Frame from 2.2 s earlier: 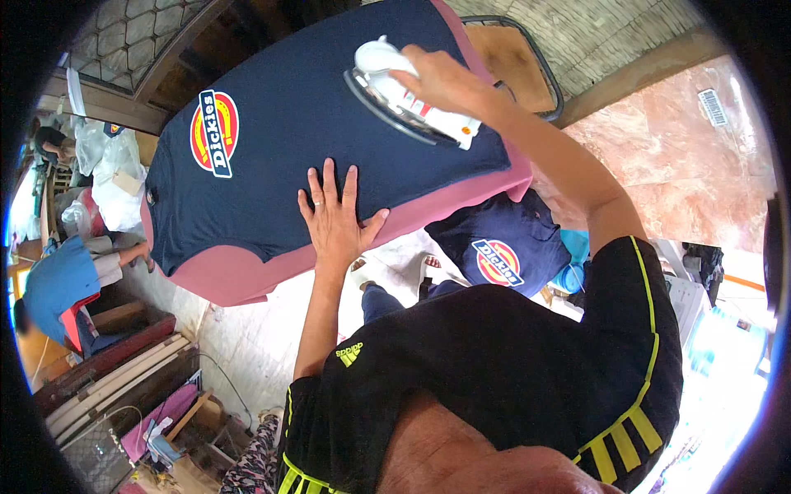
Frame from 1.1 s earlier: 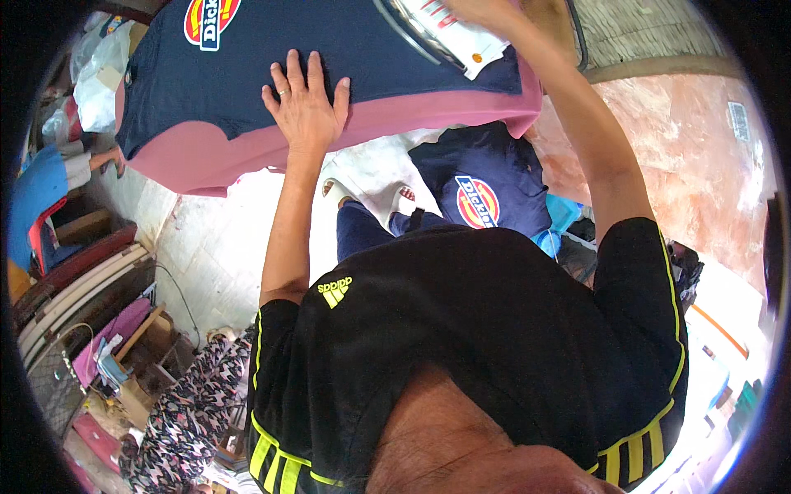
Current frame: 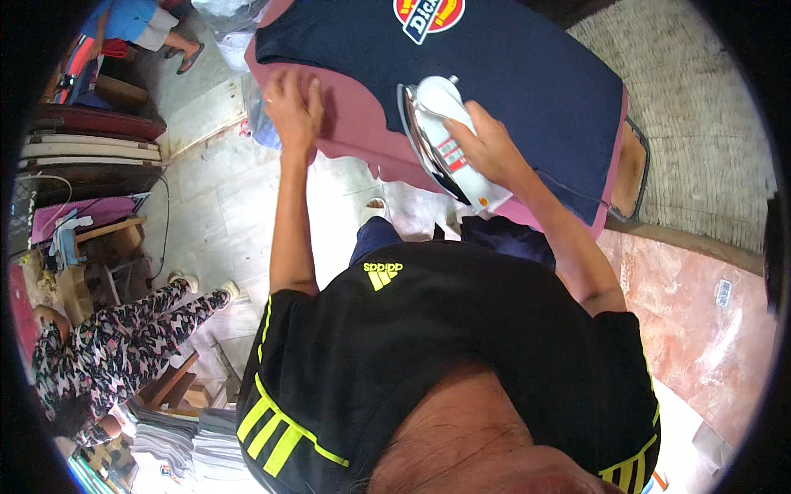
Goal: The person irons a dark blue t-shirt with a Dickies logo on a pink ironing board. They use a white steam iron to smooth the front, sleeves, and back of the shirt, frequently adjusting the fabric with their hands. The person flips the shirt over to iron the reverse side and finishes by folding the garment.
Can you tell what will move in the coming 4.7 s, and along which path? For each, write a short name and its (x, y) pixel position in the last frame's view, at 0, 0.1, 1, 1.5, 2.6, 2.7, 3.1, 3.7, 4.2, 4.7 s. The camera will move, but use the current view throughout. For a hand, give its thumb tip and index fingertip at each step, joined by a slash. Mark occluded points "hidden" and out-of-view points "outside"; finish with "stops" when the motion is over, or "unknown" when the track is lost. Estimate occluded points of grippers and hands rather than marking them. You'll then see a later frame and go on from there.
white steam iron: (450, 144) (455, 149) (313, 57) (350, 76) (291, 48) (288, 43) (349, 55) (424, 143) (432, 142) (425, 101)
dark blue sleeveless Dickies t-shirt: (494, 80) (494, 80) (439, 43) (430, 35) (380, 13) (380, 13) (457, 60) (471, 83) stops
left hand: (317, 82)/(299, 69) (288, 53)/(259, 46) (262, 52)/(262, 53) (255, 54)/(252, 56) (242, 77)/(243, 52) (235, 85)/(234, 62) (278, 46)/(279, 33) (313, 48)/(296, 31) (317, 51)/(297, 33) (346, 56)/(338, 35)
right hand: (445, 122)/(460, 127) (459, 124)/(469, 134) (303, 43)/(321, 43) (345, 59)/(365, 59) (284, 35)/(299, 32) (279, 30)/(294, 26) (339, 38)/(356, 35) (427, 126)/(440, 130) (437, 131)/(450, 132) (425, 89)/(445, 94)

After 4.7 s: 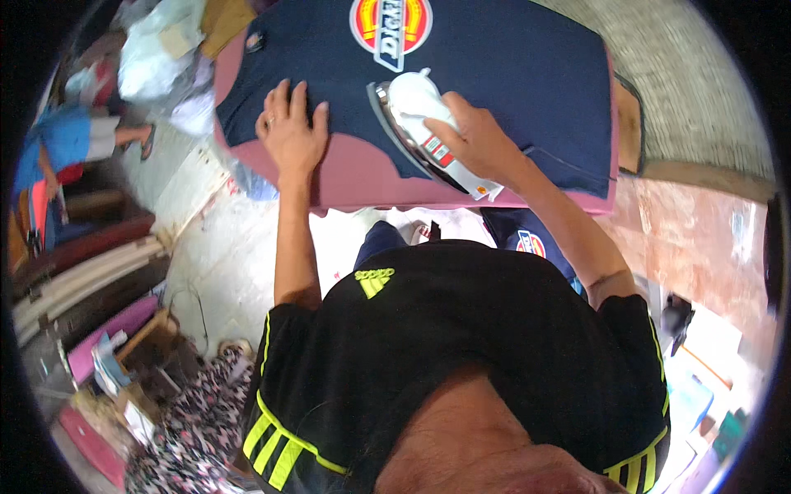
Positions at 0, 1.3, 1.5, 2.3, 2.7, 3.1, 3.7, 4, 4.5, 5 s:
white steam iron: (429, 136) (595, 151) (595, 96) (605, 171) (545, 152) (492, 122) (500, 48) (589, 74) (632, 134) (638, 139)
left hand: (322, 105)/(302, 85) (496, 173)/(487, 127) (495, 176)/(488, 130) (500, 170)/(493, 127) (470, 170)/(445, 128) (429, 172)/(404, 139) (419, 180)/(395, 145) (419, 183)/(389, 148) (410, 185)/(380, 150) (416, 182)/(386, 146)
right hand: (426, 125)/(444, 119) (612, 139)/(618, 138) (612, 73)/(615, 73) (623, 158)/(630, 137) (554, 139)/(557, 134) (494, 99)/(500, 101) (501, 11)/(502, 18) (601, 49)/(597, 53) (648, 119)/(645, 125) (632, 137)/(638, 131)

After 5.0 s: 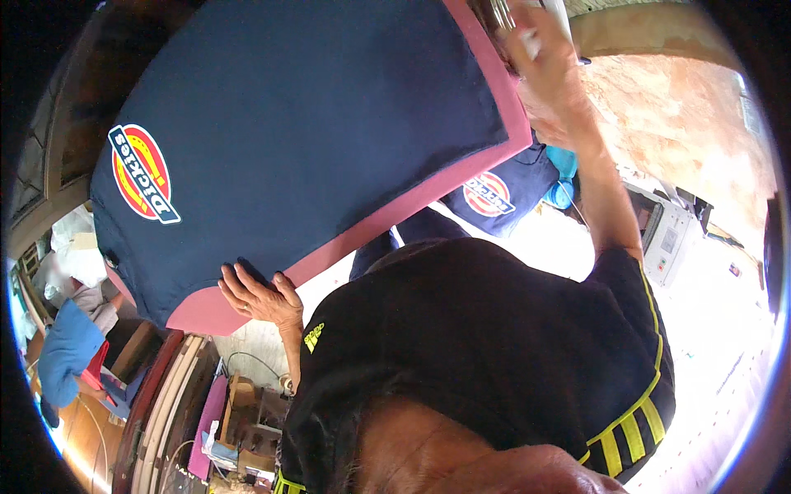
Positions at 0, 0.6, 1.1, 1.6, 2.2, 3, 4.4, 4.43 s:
dark blue sleeveless Dickies t-shirt: (290, 136) (276, 141) (276, 124) (262, 118) (246, 126) (265, 124) (282, 161) (281, 162)
left hand: (276, 271)/(234, 263) (388, 124)/(394, 101) (462, 49)/(472, 41) (422, 77)/(416, 44) (365, 128)/(341, 97) (407, 111)/(419, 77) (444, 173)/(446, 137) (442, 184)/(444, 152)
right hand: (508, 26)/(514, 10) (479, 72)/(488, 67) (491, 57)/(479, 55) (492, 88)/(480, 79) (540, 121)/(522, 112) (479, 93)/(452, 57) (514, 112)/(499, 101) (518, 116)/(502, 98)

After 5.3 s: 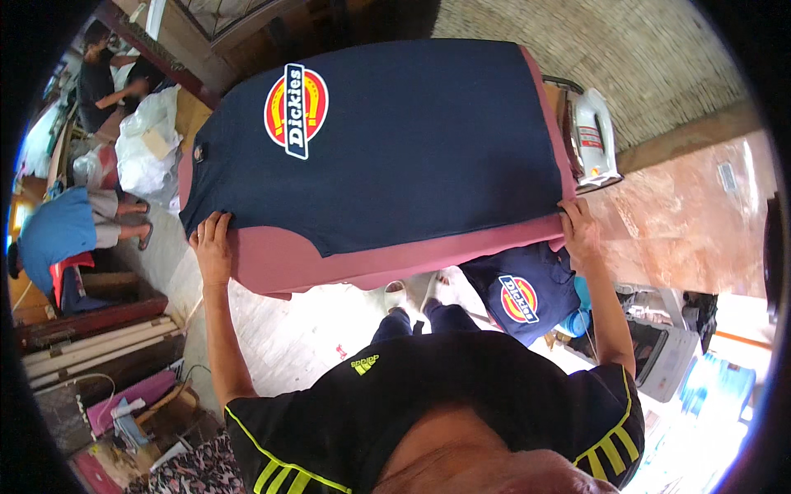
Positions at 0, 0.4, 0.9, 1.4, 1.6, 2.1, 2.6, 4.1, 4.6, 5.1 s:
dark blue sleeveless Dickies t-shirt: (383, 142) (391, 146) (398, 212) (370, 179) (373, 172) (361, 188) (339, 187) (338, 164) (334, 164) (349, 160)
left hand: (222, 232)/(225, 213) (199, 239)/(202, 225) (226, 324)/(228, 313) (216, 262)/(208, 252) (196, 179)/(188, 179) (207, 153)/(200, 163) (200, 151)/(198, 151) (212, 147)/(203, 155) (212, 145)/(202, 139) (313, 129)/(302, 103)
right hand: (567, 216)/(564, 204) (609, 213)/(605, 202) (602, 293)/(599, 281) (542, 245)/(539, 235) (439, 145)/(434, 137) (321, 83)/(312, 82) (329, 81)/(322, 74) (332, 83)/(329, 76) (326, 80)/(319, 70) (327, 74)/(323, 60)

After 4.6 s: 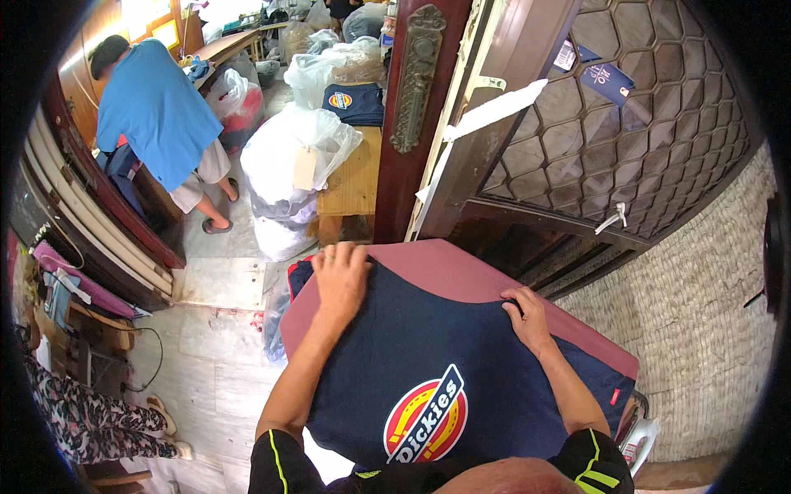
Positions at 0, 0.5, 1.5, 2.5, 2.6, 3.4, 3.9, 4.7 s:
dark blue sleeveless Dickies t-shirt: (451, 377) (462, 377) (459, 380) (457, 382) (458, 381) (465, 387) stops
left hand: (371, 269)/(369, 255) (468, 348)/(476, 316) (499, 351)/(511, 325) (498, 351)/(511, 325) (498, 351)/(511, 325) (497, 349)/(513, 323) (511, 343)/(516, 312) (503, 334)/(510, 305)
right hand: (504, 305)/(507, 292) (508, 298)/(513, 280) (505, 295)/(512, 279) (522, 311)/(523, 301) (523, 309)/(524, 300) (535, 350)/(543, 329) (533, 346)/(542, 326) (563, 399)/(580, 384)

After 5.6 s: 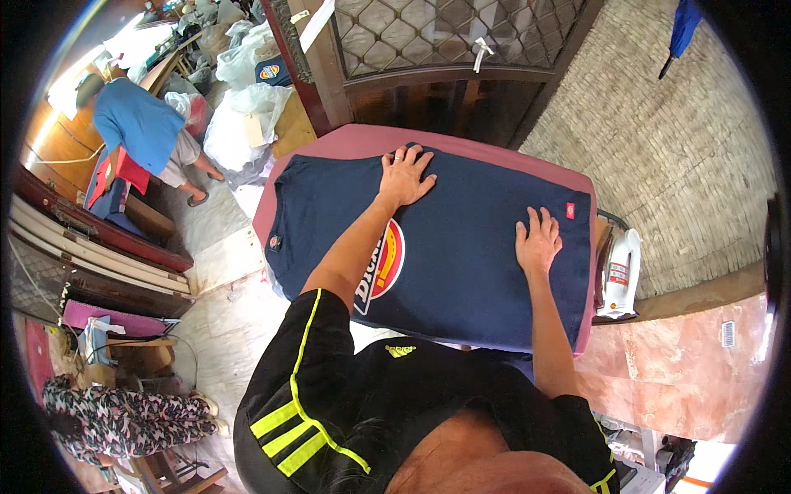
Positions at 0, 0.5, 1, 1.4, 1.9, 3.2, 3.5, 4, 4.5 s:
dark blue sleeveless Dickies t-shirt: (439, 245) (439, 245) (439, 245) (449, 262) (452, 259) (434, 242) stops
left hand: (433, 177)/(430, 152) (435, 178)/(432, 155) (439, 181)/(440, 158) (425, 162)/(429, 145) (419, 152)/(414, 144) (441, 195)/(420, 162) (440, 189)/(419, 157) stops
right hand: (521, 226)/(533, 208) (522, 225)/(533, 208) (519, 219)/(534, 199) (576, 202)/(584, 190) (585, 200)/(587, 199) (563, 260)/(587, 243) (564, 255)/(587, 239) (561, 249)/(585, 234) (562, 249)/(585, 234)

